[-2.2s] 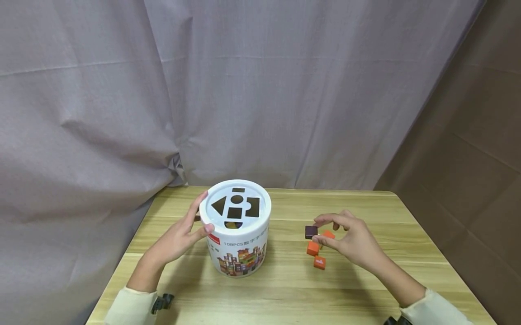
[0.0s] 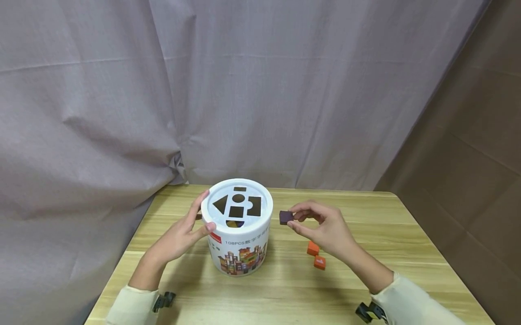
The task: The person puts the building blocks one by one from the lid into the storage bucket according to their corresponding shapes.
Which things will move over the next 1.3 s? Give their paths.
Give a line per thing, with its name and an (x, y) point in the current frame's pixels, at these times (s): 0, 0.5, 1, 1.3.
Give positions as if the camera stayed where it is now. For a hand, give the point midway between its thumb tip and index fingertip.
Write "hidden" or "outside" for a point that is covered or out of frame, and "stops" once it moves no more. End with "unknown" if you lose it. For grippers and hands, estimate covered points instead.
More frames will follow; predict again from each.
dark purple cube block: (286, 218) (279, 215) (269, 213) (264, 211)
right hand: (298, 218) (291, 216) (281, 215) (276, 213)

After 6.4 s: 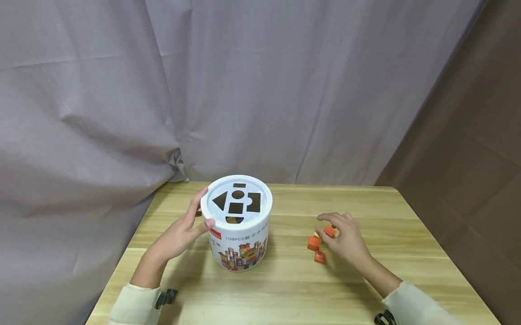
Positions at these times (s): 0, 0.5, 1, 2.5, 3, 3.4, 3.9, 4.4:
plain orange cube block: (330, 232) (330, 232) (329, 232) (332, 228) (329, 221) (324, 220) (314, 217) (305, 214)
right hand: (325, 225) (334, 230) (337, 230) (343, 225) (339, 220) (336, 218) (325, 216) (317, 212)

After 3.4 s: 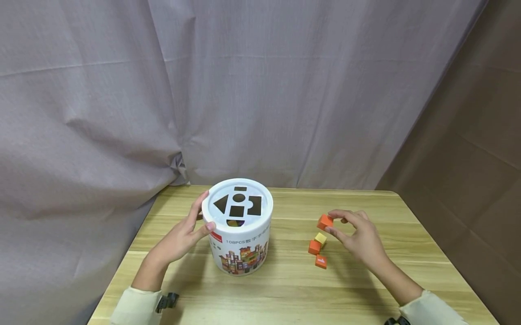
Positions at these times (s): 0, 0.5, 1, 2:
plain orange cube block: (325, 223) (315, 220) (306, 216) (286, 209)
right hand: (337, 221) (326, 220) (318, 215) (297, 207)

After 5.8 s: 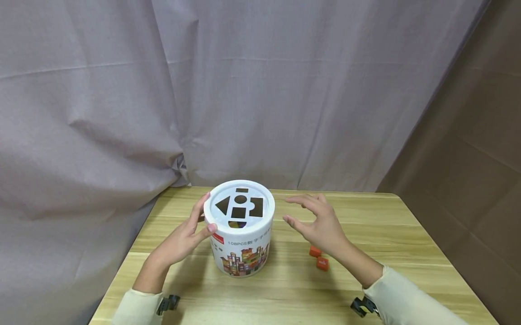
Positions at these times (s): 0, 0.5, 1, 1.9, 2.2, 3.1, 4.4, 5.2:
yellow cube block: hidden (321, 242) (321, 242) (321, 239) (323, 240) (322, 228) (300, 213) (279, 207)
right hand: (293, 209) (320, 219) (331, 233) (331, 241) (332, 241) (332, 228) (312, 211) (293, 205)

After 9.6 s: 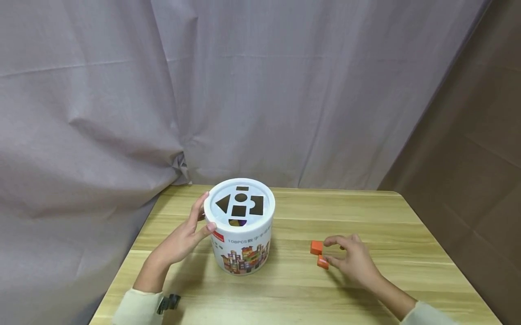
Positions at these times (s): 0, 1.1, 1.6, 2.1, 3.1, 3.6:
orange cube block with white number 1: (323, 263) (326, 258) (319, 244) (309, 228) (283, 211) (268, 206)
right hand: (331, 251) (334, 254) (329, 246) (320, 232) (295, 209) (280, 203)

